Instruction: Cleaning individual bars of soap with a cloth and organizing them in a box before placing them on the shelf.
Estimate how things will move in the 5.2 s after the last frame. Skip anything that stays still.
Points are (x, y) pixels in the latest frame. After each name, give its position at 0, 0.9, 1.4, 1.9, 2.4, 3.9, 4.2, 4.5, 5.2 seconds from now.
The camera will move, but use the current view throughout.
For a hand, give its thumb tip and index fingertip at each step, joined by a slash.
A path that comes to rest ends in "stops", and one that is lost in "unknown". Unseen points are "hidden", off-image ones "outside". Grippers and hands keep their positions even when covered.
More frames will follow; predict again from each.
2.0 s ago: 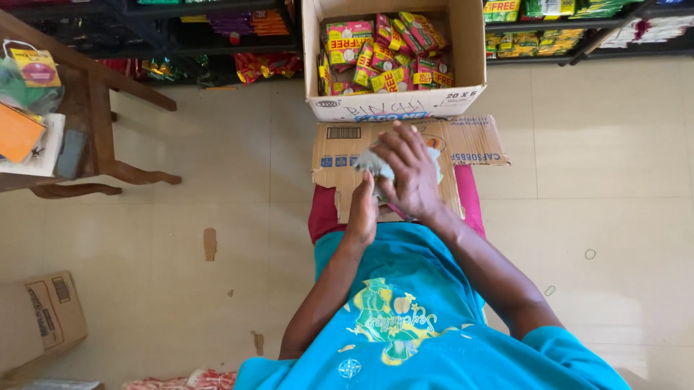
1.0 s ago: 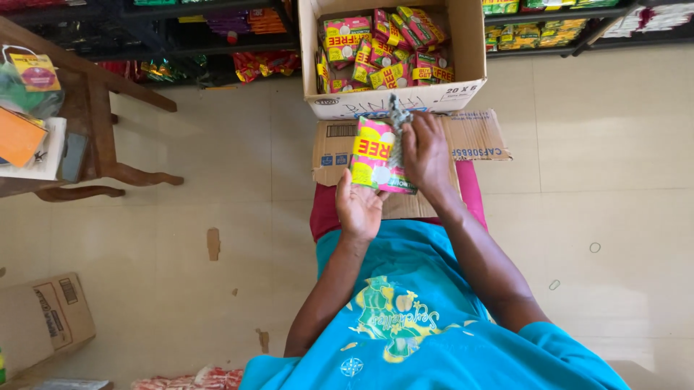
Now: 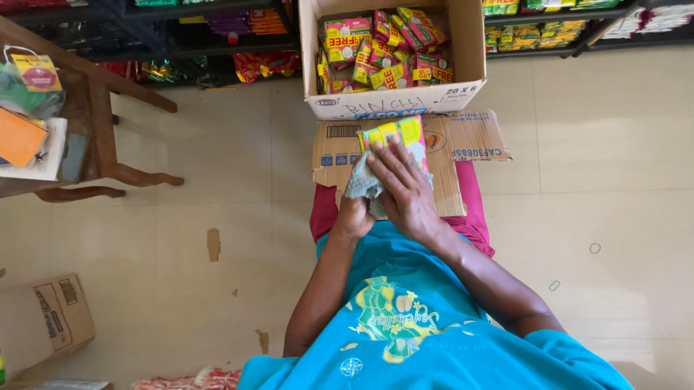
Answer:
grey-blue cleaning cloth: (369, 182) (382, 155) (381, 155) (376, 158) (371, 158) (380, 145) (369, 169) (385, 139) (389, 139)
pink and yellow soap pack: (393, 149) (380, 164) (379, 160) (398, 151) (387, 146) (365, 184) (383, 154) (387, 187) (369, 158)
left hand: (361, 172)/(373, 157) (368, 178)/(375, 168) (363, 176)/(370, 165) (363, 171)/(375, 165) (355, 167)/(366, 163) (335, 170)/(364, 151) (344, 168)/(369, 152) (351, 173)/(372, 165) (341, 172)/(358, 161)
right hand: (381, 181)/(365, 157) (380, 169)/(384, 132) (382, 167)/(388, 129) (369, 178)/(365, 143) (364, 183)/(365, 144) (392, 151)/(390, 122) (370, 188)/(366, 147) (387, 130)/(394, 144) (400, 143)/(402, 117)

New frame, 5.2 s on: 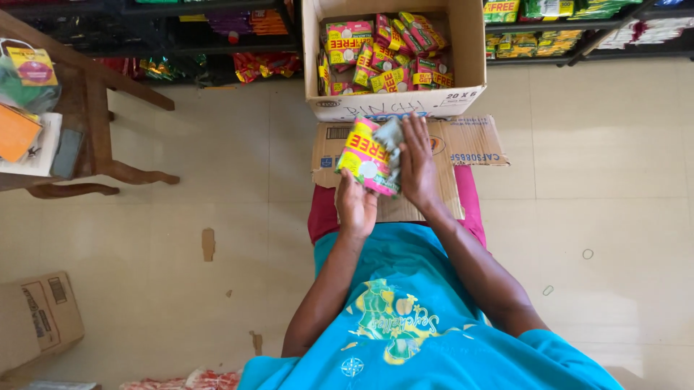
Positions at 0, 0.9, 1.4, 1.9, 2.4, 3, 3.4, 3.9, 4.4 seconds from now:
grey-blue cleaning cloth: (390, 139) (447, 137) (484, 93) (528, 4) outside outside outside outside outside
pink and yellow soap pack: (370, 157) (400, 122) (444, 61) outside outside outside outside outside hidden
left hand: (342, 171)/(359, 160) (387, 158)/(376, 139) (424, 107)/(398, 76) (463, 6)/outside outside outside outside outside outside
right hand: (402, 143)/(403, 117) (442, 134)/(451, 122) (475, 94)/(496, 71) (520, 3)/outside outside outside outside outside outside

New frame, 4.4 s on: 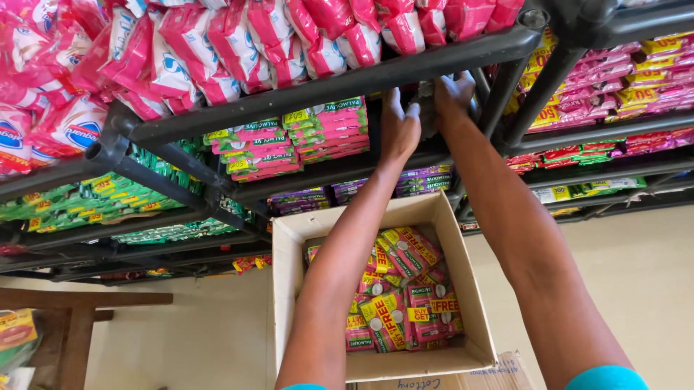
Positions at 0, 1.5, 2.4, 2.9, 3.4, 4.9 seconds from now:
grey-blue cleaning cloth: (430, 95) (424, 92) (378, 235) (383, 237) (395, 254) outside
pink and yellow soap pack: (412, 250) (412, 250) (412, 250) (365, 237) (376, 257) outside
left hand: (413, 108)/(400, 73) (409, 125)/(409, 98) unknown
right hand: (435, 70)/(443, 67) (423, 87)/(428, 67) (379, 246)/(388, 229) (392, 244)/(394, 232) (398, 265)/(409, 260) outside

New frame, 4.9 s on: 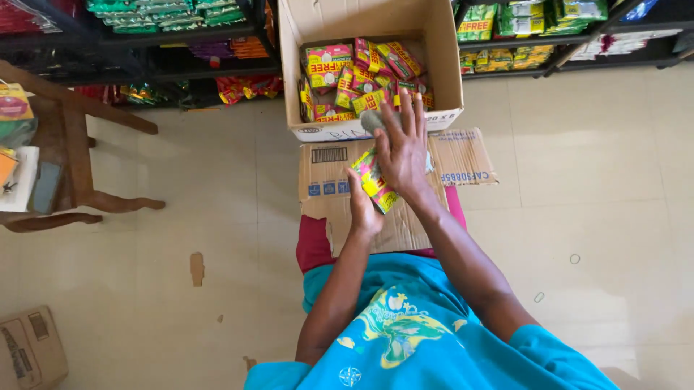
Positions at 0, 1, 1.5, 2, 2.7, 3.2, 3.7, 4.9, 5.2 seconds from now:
grey-blue cleaning cloth: (375, 124) (386, 162) (428, 156) (414, 119) (419, 152) (398, 147) (392, 150) (383, 132) (369, 174)
pink and yellow soap pack: (377, 179) (420, 154) (391, 173) (403, 179) (395, 182) (404, 190) (391, 166) (382, 178) (393, 150)
left hand: (345, 170)/(372, 157) (364, 167)/(385, 162) (364, 174)/(385, 159) (372, 169)/(397, 147) (375, 175)/(393, 158) (377, 168)/(401, 163) (367, 170)/(383, 156) (354, 173)/(377, 152) (350, 176)/(370, 158)
right hand: (377, 134)/(374, 107) (381, 183)/(377, 150) (392, 162)/(394, 126) (406, 143)/(416, 102) (394, 161)/(382, 139) (399, 137)/(394, 141) (392, 178)/(388, 142) (389, 147)/(390, 111) (376, 182)/(371, 148)

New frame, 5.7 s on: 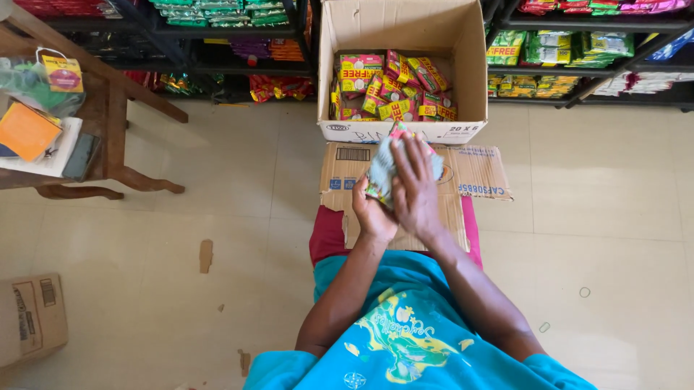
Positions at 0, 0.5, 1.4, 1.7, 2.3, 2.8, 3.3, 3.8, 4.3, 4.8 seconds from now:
grey-blue cleaning cloth: (387, 168) (395, 132) (393, 135) (392, 158) (399, 159) (417, 142) (402, 183) (392, 164) (385, 158) (385, 173)
pink and yellow soap pack: (393, 165) (389, 182) (384, 183) (376, 153) (389, 150) (385, 153) (389, 146) (381, 170) (388, 201) (374, 163)
left hand: (362, 177)/(385, 159) (363, 176)/(384, 154) (350, 171)/(376, 153) (339, 166)/(363, 149) (362, 164)/(370, 139) (351, 166)/(364, 144) (383, 173)/(380, 143) (351, 174)/(385, 159) (360, 182)/(390, 181) (347, 168)/(370, 155)
right hand: (392, 177)/(391, 141) (401, 142)/(411, 106) (393, 145)/(405, 107) (396, 168)/(404, 134) (401, 172)/(398, 142) (412, 148)/(435, 113) (399, 185)/(407, 150) (389, 181)/(405, 135) (380, 167)/(382, 134) (388, 181)/(378, 153)

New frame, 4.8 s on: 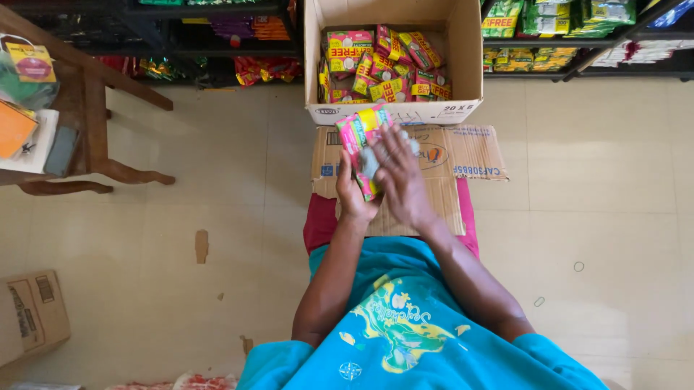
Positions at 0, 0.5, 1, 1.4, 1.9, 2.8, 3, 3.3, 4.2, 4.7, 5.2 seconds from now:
grey-blue cleaning cloth: (377, 159) (377, 171) (389, 127) (385, 159) (365, 191) (372, 171) (375, 145) (393, 140) (425, 129) (373, 180) (371, 176)
pink and yellow soap pack: (365, 148) (366, 139) (394, 178) (370, 156) (349, 146) (370, 156) (391, 187) (377, 167) (382, 162) (370, 149) (352, 164)
left hand: (338, 154)/(362, 140) (337, 155)/(366, 137) (365, 161)/(391, 149) (346, 154)/(371, 137) (324, 161)/(342, 143) (352, 162)/(376, 148) (360, 161)/(390, 153) (353, 164)/(375, 151) (353, 163)/(367, 151) (369, 164)/(376, 147) (325, 167)/(343, 150)
right hand: (381, 168)/(369, 139) (369, 196)/(355, 158) (390, 112)/(397, 129) (388, 155)/(396, 115) (366, 196)/(360, 160) (367, 170)/(362, 128) (371, 143)/(363, 111) (396, 137)/(389, 104) (424, 109)/(409, 101) (373, 183)/(368, 146) (374, 178)/(358, 146)

